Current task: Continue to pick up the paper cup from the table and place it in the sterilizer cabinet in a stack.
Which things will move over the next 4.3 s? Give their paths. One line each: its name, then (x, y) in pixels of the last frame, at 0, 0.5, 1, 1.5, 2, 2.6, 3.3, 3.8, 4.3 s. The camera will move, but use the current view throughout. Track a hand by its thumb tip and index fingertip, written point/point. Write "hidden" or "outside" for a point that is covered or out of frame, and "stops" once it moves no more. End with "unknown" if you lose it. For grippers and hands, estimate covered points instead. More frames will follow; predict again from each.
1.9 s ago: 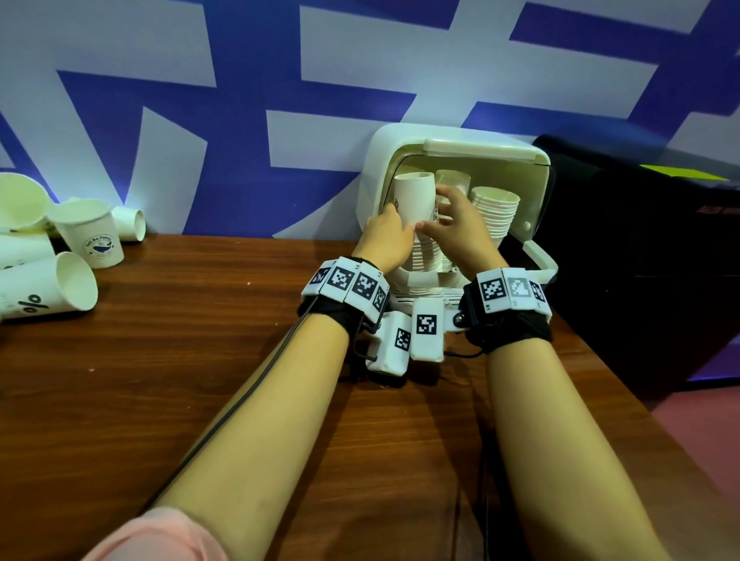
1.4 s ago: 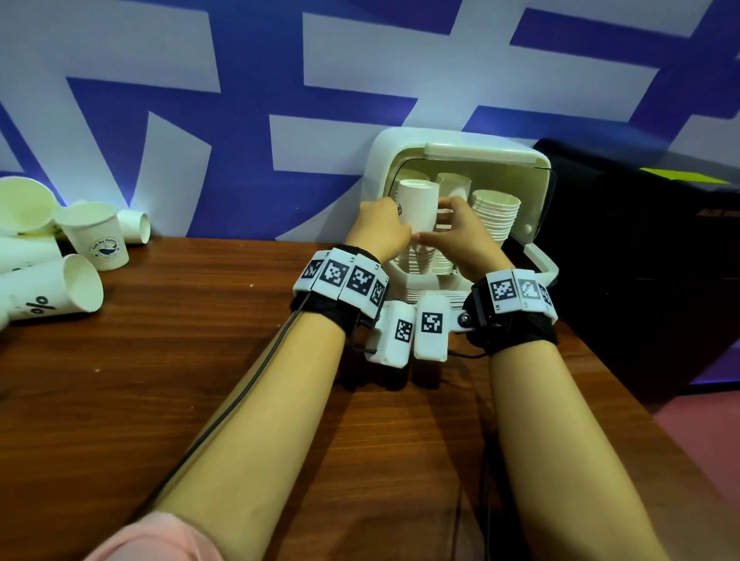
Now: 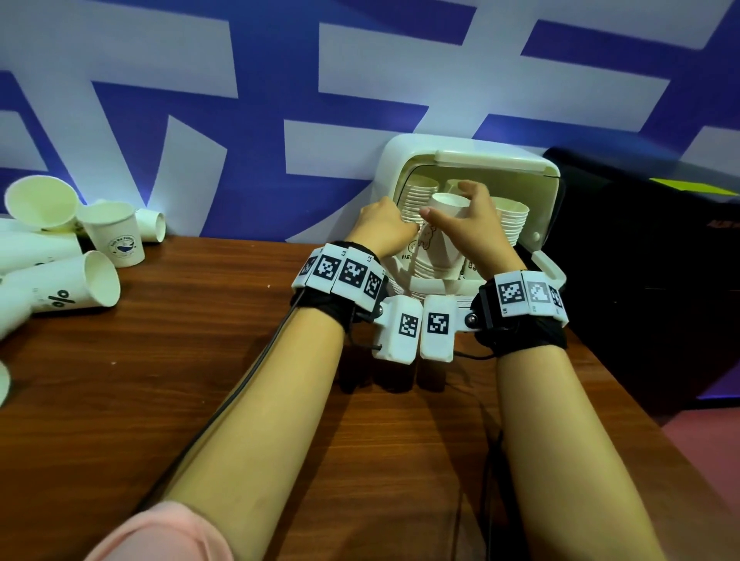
white paper cup with percent print: (72, 283) (72, 283) hidden hidden hidden (165, 245) (495, 190) (512, 240) (501, 246)
left hand: (418, 220)/(404, 222) (363, 204)/(356, 219) (122, 209)/(90, 194) (102, 263)/(73, 258) (93, 272)/(61, 264) (127, 240)/(138, 225) (464, 191)/(472, 163) (507, 237)/(504, 235) (500, 249)/(490, 247)
right hand: (416, 207)/(454, 185) (362, 184)/(386, 154) (160, 232)/(178, 199) (100, 295)/(102, 291) (123, 298)/(130, 263) (189, 257)/(185, 239) (504, 164)/(489, 162) (519, 212)/(495, 234) (511, 218)/(495, 238)

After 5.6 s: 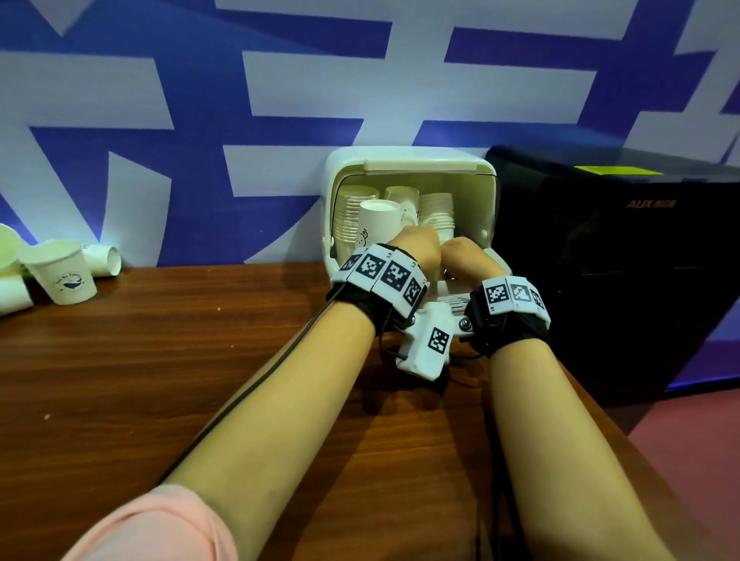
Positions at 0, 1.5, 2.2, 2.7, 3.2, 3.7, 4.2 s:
white paper cup with dark print: outside outside outside outside (316, 247) (442, 220) (434, 259)
left hand: (424, 270)/(420, 264) (124, 228)/(145, 240) outside outside (286, 227)/(289, 205) (418, 219)/(434, 201) (408, 259)/(410, 262)
right hand: (434, 256)/(431, 255) (183, 245)/(201, 251) outside outside (341, 205)/(343, 204) (473, 199)/(467, 201) (448, 240)/(443, 244)

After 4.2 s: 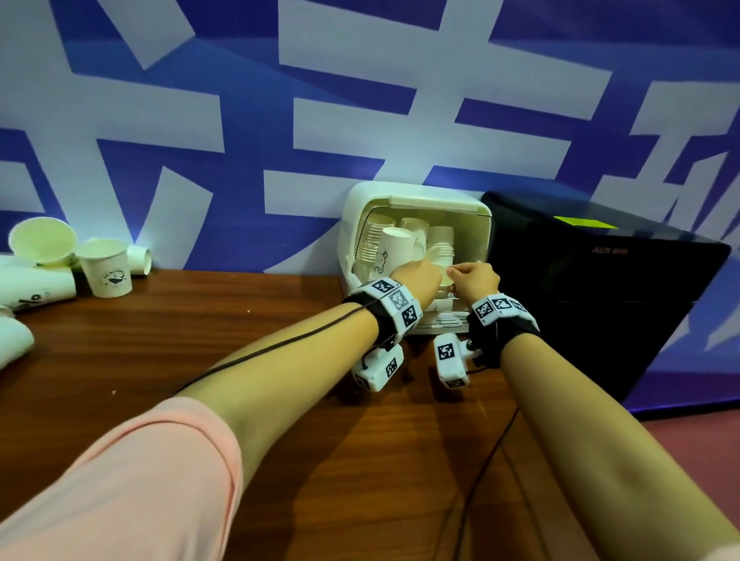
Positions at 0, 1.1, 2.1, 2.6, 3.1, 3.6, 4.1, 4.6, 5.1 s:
white paper cup with black lettering: outside outside outside outside (48, 305) (337, 264) (432, 229) (449, 236) (448, 255)
left hand: (421, 280)/(422, 282) (198, 228)/(212, 232) outside outside (20, 244)/(38, 285) (311, 216)/(316, 233) (421, 193)/(420, 202) (430, 219)/(433, 223) (439, 254)/(441, 232)
right hand: (452, 267)/(446, 269) (234, 211)/(231, 203) outside outside (9, 298)/(42, 283) (340, 238)/(318, 227) (439, 199)/(421, 204) (463, 208)/(442, 222) (463, 238)/(446, 251)

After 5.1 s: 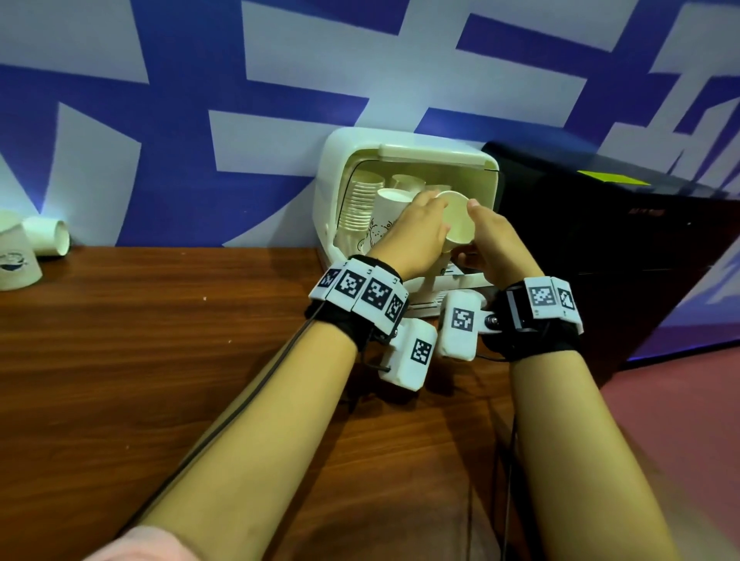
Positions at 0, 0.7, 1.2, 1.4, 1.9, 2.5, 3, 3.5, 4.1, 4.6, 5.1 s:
white paper cup with black lettering: (453, 221) (430, 246) (433, 253) stops
white paper cup with whale logo: (14, 254) (14, 254) (14, 254) (14, 254) (14, 254) (14, 254) outside (28, 243) (243, 206) (429, 190) (464, 192)
left hand: (445, 220)/(446, 192) (430, 266)/(445, 259) (432, 243)/(456, 233) (420, 215)/(441, 218) (173, 214)/(199, 215) outside outside outside (204, 190)/(215, 172) (408, 171)/(416, 161) (445, 196)/(443, 158)
right hand: (472, 198)/(450, 216) (451, 244)/(448, 235) (459, 222)/(468, 228) (454, 204)/(459, 202) (261, 184)/(281, 198) (35, 238)/(30, 214) (18, 276)/(3, 227) (30, 238)/(31, 253) (239, 184)/(239, 173) (448, 169)/(437, 154) (477, 194)/(466, 168)

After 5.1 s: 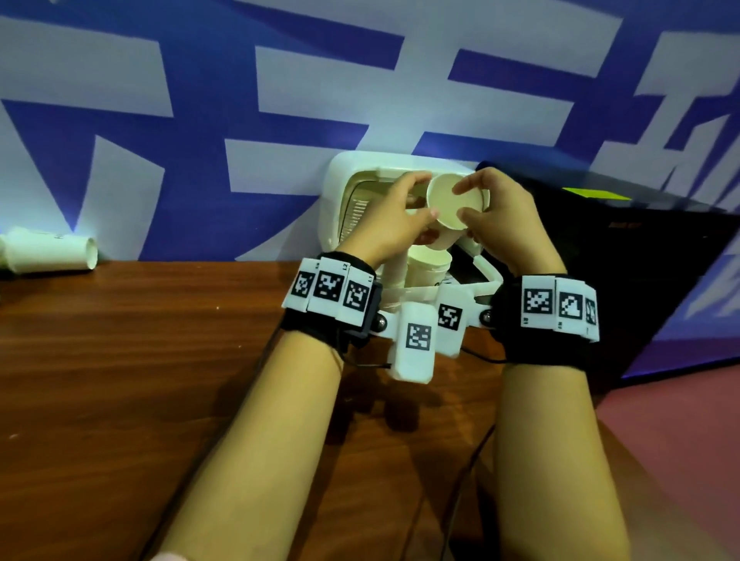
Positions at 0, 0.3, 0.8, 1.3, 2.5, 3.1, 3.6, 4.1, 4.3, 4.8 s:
white paper cup with whale logo: (452, 209) (446, 216) (438, 242) (430, 257) (429, 264) stops
white paper cup: outside outside outside outside outside outside outside outside outside (26, 291)
left hand: (434, 213)/(433, 179) (439, 224)/(440, 186) (433, 254)/(428, 232) (422, 274)/(417, 275) (243, 246)/(260, 242) outside unknown
right hand: (464, 210)/(454, 188) (456, 222)/(457, 198) (436, 237)/(444, 236) (436, 253)/(437, 268) (281, 186)/(272, 213) outside outside outside outside outside/(1, 246)

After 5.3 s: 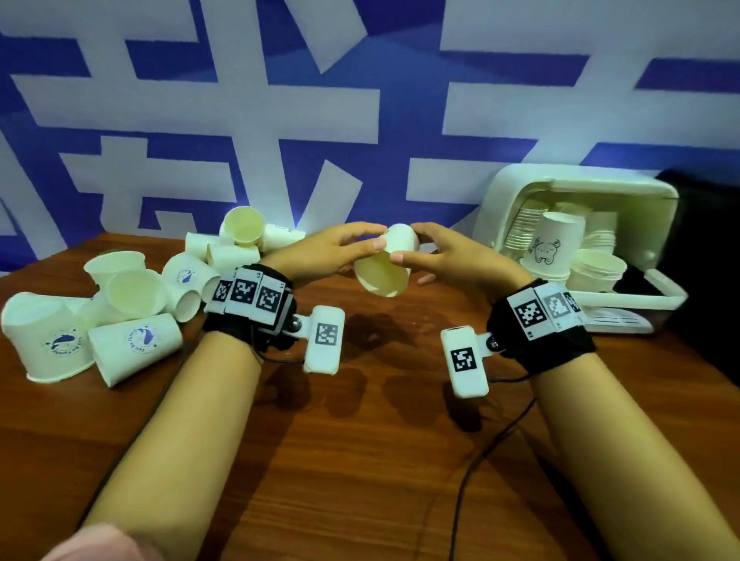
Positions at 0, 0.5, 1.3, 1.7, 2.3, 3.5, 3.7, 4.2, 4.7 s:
white paper cup: (386, 261) (565, 226) (633, 214) (633, 223) (624, 241) (605, 259) (601, 260) stops
left hand: (384, 240)/(391, 230) (541, 214)/(556, 194) (602, 211)/(605, 188) (619, 241)/(621, 186) (619, 263)/(619, 217) (608, 286)/(596, 254) (603, 292)/(595, 257) (592, 284)/(581, 262) (594, 283)/(586, 266)
right hand: (390, 253)/(397, 229) (578, 196)/(565, 202) (660, 184)/(627, 191) (662, 196)/(631, 204) (652, 221)/(618, 242) (622, 256)/(619, 255) (618, 258)/(615, 251) (606, 252)/(598, 250) (613, 264)/(601, 260)

